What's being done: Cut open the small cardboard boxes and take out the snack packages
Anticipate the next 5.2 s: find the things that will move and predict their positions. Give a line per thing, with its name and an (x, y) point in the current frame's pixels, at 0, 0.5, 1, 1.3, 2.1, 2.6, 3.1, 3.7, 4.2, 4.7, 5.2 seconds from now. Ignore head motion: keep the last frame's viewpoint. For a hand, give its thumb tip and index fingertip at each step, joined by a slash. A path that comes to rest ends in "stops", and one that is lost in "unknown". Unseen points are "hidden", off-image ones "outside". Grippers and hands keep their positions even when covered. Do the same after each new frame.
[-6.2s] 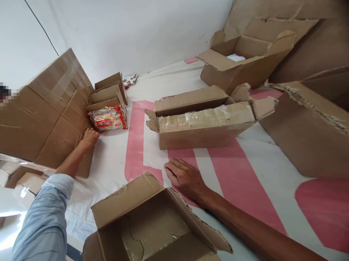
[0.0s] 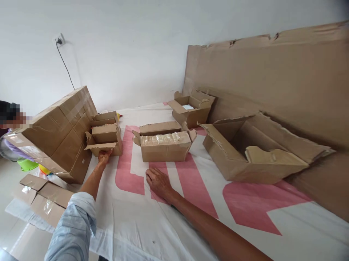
small open cardboard box: (104, 147) (106, 137) (106, 141) stops
long open box with pale yellow packages: (165, 144) (165, 144) (165, 144) (165, 144) (171, 142) (174, 150) stops
small taped cardboard box: (53, 202) (53, 202) (53, 202) (53, 202) (53, 202) (53, 202) (59, 215) (65, 222) (89, 217) (96, 215) (96, 216)
green utility knife: hidden hidden hidden hidden hidden (184, 220) (184, 220) (184, 220) (177, 210) (168, 198) (112, 200)
left hand: (112, 148)/(110, 150) (112, 139)/(110, 142) (125, 149)/(120, 148) (144, 136)/(138, 138) (155, 143)/(150, 142) (127, 181)/(126, 170) (73, 235)/(70, 203) (84, 216)/(75, 198) (78, 221)/(75, 207) (78, 215)/(82, 209) (82, 215)/(83, 211)
right hand: (149, 175)/(148, 179) (149, 174)/(148, 177) (149, 173)/(146, 175) (148, 172)/(146, 174) (149, 173)/(147, 175) (149, 177)/(149, 181) (150, 181)/(151, 184) (151, 188)/(152, 186) unknown

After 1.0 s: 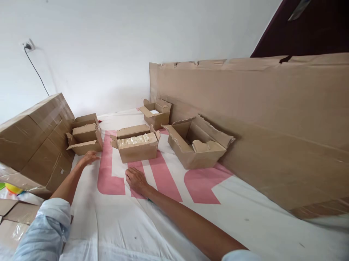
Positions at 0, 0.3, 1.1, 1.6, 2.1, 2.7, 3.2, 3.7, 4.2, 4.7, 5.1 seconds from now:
long open box with pale yellow packages: (137, 145) (137, 145) (144, 145) (147, 152) stops
small taped cardboard box: (19, 226) (19, 226) (19, 226) (19, 226) (28, 245) (36, 251) (64, 237) (71, 232) stops
green utility knife: hidden hidden hidden (161, 213) (161, 213) (161, 213) (153, 205) (144, 196) (93, 209) (87, 209) (90, 207)
left hand: (105, 155)/(101, 155) (121, 142)/(117, 144) (130, 147)/(127, 147) (108, 186)/(106, 176) outside/(47, 224) (64, 235)/(53, 217) (57, 242)/(53, 227) (57, 235)/(61, 228) (61, 234)/(63, 229) stops
right hand: (129, 176)/(127, 178) (128, 175)/(126, 177) (129, 176)/(127, 178) (130, 180)/(130, 183) (131, 184)/(132, 186) (131, 190)/(132, 188) unknown

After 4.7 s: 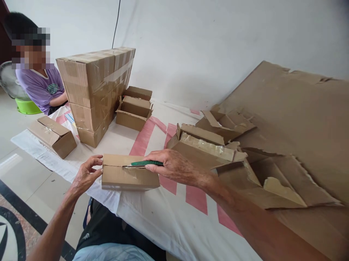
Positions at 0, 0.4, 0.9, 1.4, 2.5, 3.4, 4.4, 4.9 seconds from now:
small taped cardboard box: (130, 173) (129, 172) (129, 173) (131, 174) (157, 185) (155, 189) (153, 182) (153, 182)
green utility knife: (144, 164) (142, 163) (191, 164) (188, 193) hidden hidden (209, 196) (209, 196)
green and white snack package: hidden hidden hidden (129, 171) (129, 171) (148, 184) (227, 163) (163, 124)
left hand: (105, 168)/(104, 165) (104, 168)/(103, 165) (106, 169)/(107, 162) (110, 186)/(110, 148) (130, 180)/(139, 165) (140, 201)/(145, 165) (155, 173)/(156, 134) (162, 151)/(153, 133)
right hand: (147, 164)/(141, 167) (146, 164)/(142, 167) (193, 169)/(183, 164) (188, 195)/(187, 191) (201, 184)/(184, 175) (168, 178)/(165, 185) (238, 134)/(243, 144) (226, 70)/(231, 54)

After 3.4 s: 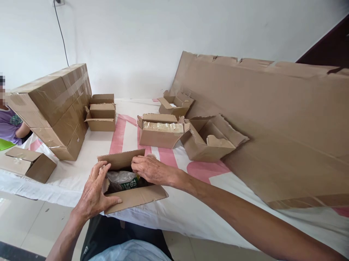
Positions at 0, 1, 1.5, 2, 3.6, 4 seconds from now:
green and white snack package: (123, 181) (142, 145) (114, 128) (108, 112) (109, 115) (112, 110)
left hand: (118, 198)/(113, 165) (115, 169)/(108, 138) (115, 149)/(109, 137) (111, 136)/(106, 124) (112, 128)/(107, 124) (114, 126)/(109, 119)
right hand: (138, 169)/(138, 176) (139, 125)/(140, 131) (125, 85)/(124, 75) (119, 117)/(115, 114) (115, 126)/(113, 120) (117, 121)/(117, 117)

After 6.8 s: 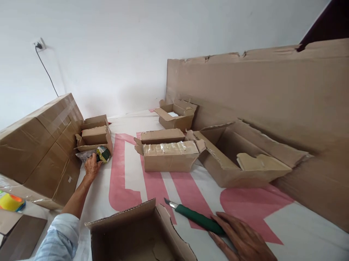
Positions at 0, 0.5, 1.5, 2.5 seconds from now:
small taped cardboard box: (136, 236) (136, 236) (136, 236) (103, 197)
green and white snack package: (97, 154) (98, 144) hidden (89, 154)
left hand: (100, 161)/(97, 157) (102, 149)/(98, 145) unknown

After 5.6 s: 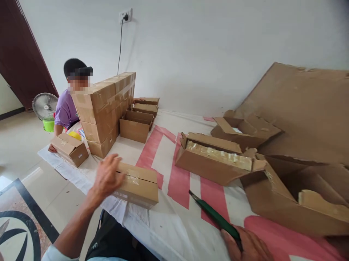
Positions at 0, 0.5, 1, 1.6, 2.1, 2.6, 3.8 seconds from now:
small taped cardboard box: (134, 184) (132, 183) (144, 189) (143, 188) (142, 187) (143, 187) (147, 185)
green utility knife: (216, 217) (209, 206) (166, 179) (164, 179) (161, 176) (161, 176) (203, 219)
left hand: (124, 175)/(124, 162) (111, 170)/(114, 168) (120, 177)/(121, 173) (120, 179)/(123, 173) (121, 178)/(123, 174) (121, 180)/(123, 174) (123, 192)/(126, 165)
right hand: (226, 232)/(227, 228) (226, 214)/(221, 222) (183, 181)/(180, 192) (179, 179)/(175, 182) (169, 174)/(170, 181) (165, 175)/(163, 180) (207, 228)/(205, 219)

